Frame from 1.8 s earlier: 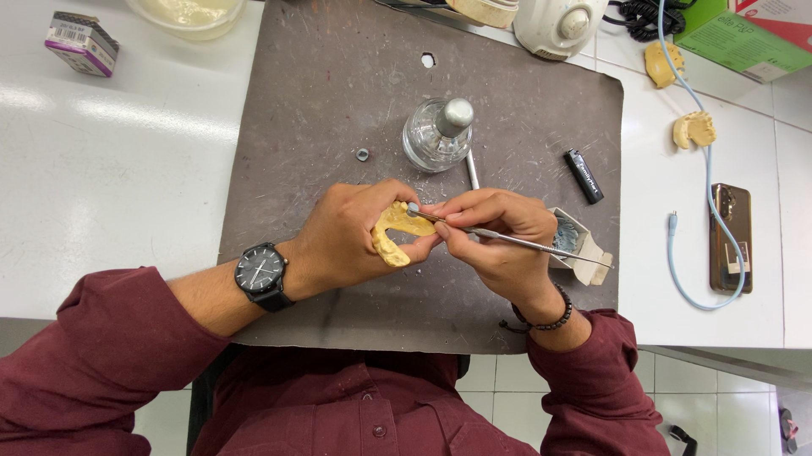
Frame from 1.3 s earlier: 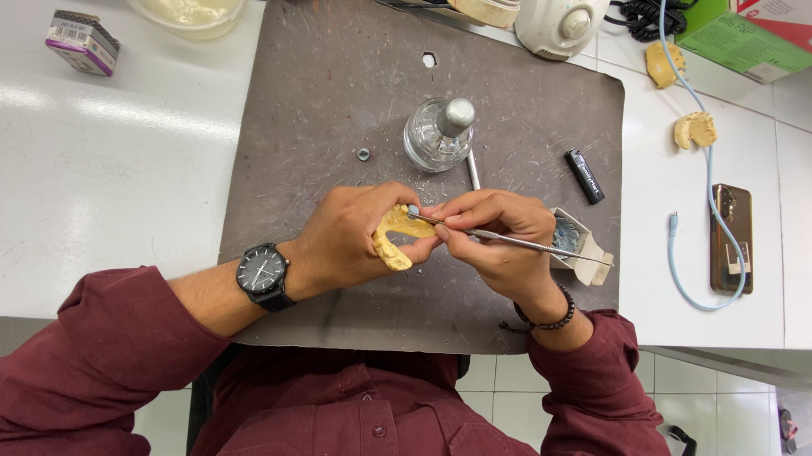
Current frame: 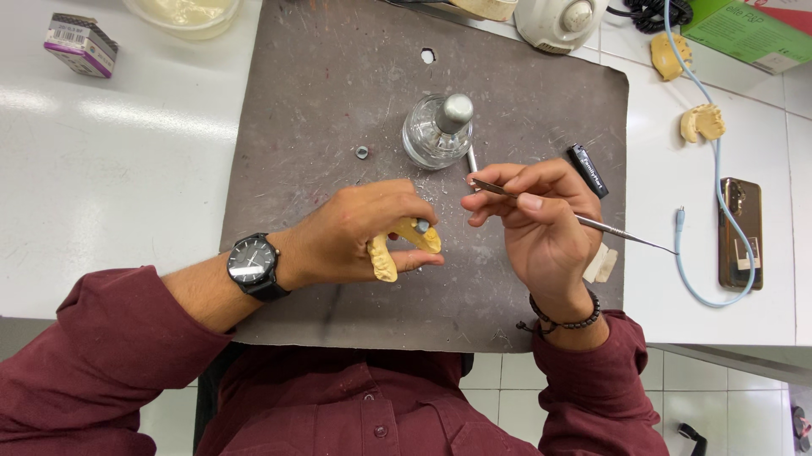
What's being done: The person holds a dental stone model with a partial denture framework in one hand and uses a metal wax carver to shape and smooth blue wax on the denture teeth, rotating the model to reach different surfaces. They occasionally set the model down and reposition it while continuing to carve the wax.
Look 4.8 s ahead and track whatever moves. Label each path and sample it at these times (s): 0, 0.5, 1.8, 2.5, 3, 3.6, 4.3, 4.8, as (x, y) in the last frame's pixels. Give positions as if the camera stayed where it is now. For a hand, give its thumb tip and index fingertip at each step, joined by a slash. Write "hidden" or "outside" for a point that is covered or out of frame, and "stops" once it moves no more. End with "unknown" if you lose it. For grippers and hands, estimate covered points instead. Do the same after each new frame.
metal wax carver: (574, 217) (577, 221) (520, 252) stops
left hand: (434, 266)/(433, 222) (430, 276)/(433, 214) (434, 251)/(419, 216) (431, 248)/(415, 214) (429, 248)/(414, 214) (433, 259)/(416, 218) (431, 252)/(415, 217) (429, 262)/(416, 224)
right hand: (533, 197)/(516, 187) (603, 179)/(503, 218) (442, 230)/(458, 231) (439, 230)/(453, 230) (440, 231)/(452, 228) (444, 234)/(460, 230) (438, 236)/(452, 232) (440, 239)/(455, 235)

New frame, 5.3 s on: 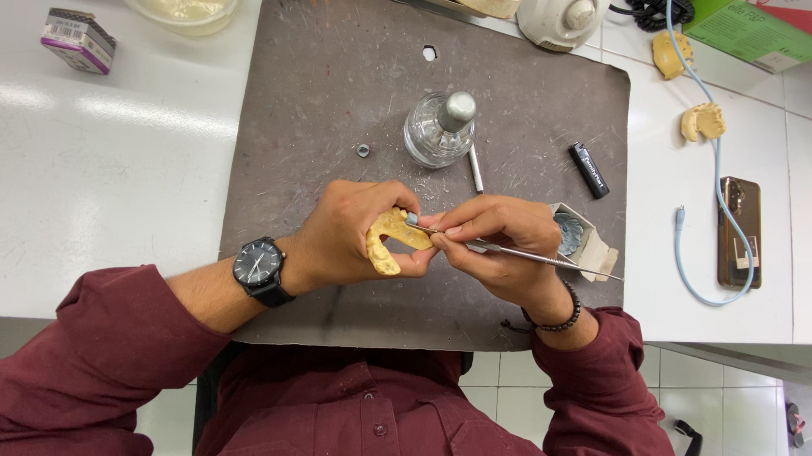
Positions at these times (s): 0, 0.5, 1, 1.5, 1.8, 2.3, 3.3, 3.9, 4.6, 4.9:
yellow dental model with blue wax tooth: (391, 233) (392, 232) (396, 236) (396, 240) (396, 241) (396, 241) (398, 240) (398, 244) (401, 186) (402, 197)
metal wax carver: (518, 252) (514, 257) (508, 264) (509, 263) (510, 265) (511, 264) (510, 261) (511, 264) (525, 229) (523, 254)
left hand: (432, 256)/(414, 220) (428, 246)/(410, 212) (438, 246)/(409, 214) (436, 253)/(408, 220) (435, 254)/(409, 220) (435, 254)/(409, 219) (433, 241)/(408, 215) (435, 250)/(409, 219) (428, 237)/(433, 172) (430, 252)/(428, 193)
right hand: (439, 237)/(452, 233) (434, 236)/(449, 233) (433, 238)/(451, 235) (432, 242)/(450, 237) (433, 242)/(449, 237) (435, 240)/(451, 238) (433, 235)/(450, 234) (431, 242)/(451, 240) (461, 198)/(445, 182) (435, 226)/(432, 203)

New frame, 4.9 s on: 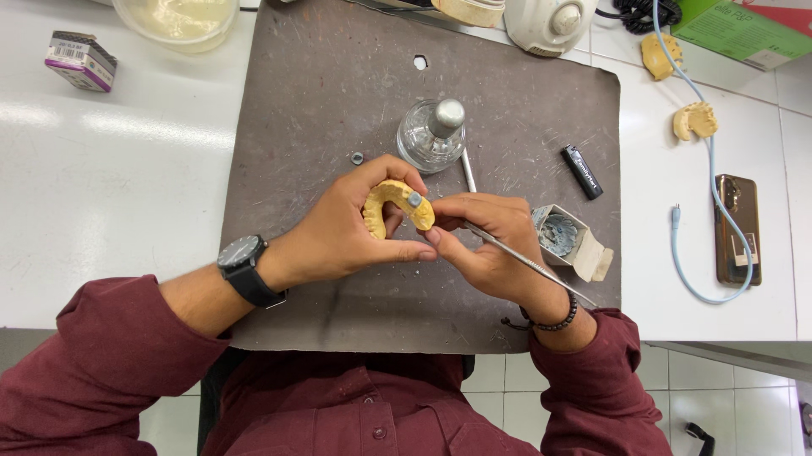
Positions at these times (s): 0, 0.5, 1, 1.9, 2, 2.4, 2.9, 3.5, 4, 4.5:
yellow dental model with blue wax tooth: (397, 203) (404, 204) (388, 198) (403, 215) (401, 225) (398, 206) (397, 218) (396, 231) stops
metal wax carver: (518, 256) (505, 251) (494, 256) (527, 241) (516, 247) (511, 240) (509, 253) (519, 239) (506, 256) (505, 257)
left hand: (426, 257)/(423, 199) (421, 227)/(417, 188) (413, 224)/(387, 179) (427, 237)/(434, 179) (423, 241)/(425, 197) (415, 251)/(433, 169) (422, 267)/(431, 204) (417, 257)/(409, 208) (418, 255)/(407, 202) (414, 253)/(404, 201)
right hand: (431, 231)/(427, 208) (426, 213)/(425, 195) (437, 206)/(421, 206) (451, 212)/(462, 204) (444, 217)/(457, 210) (440, 206)/(448, 193) (433, 225)/(444, 211) (432, 222)/(446, 215) (426, 228)/(440, 226) (425, 231)/(439, 229)

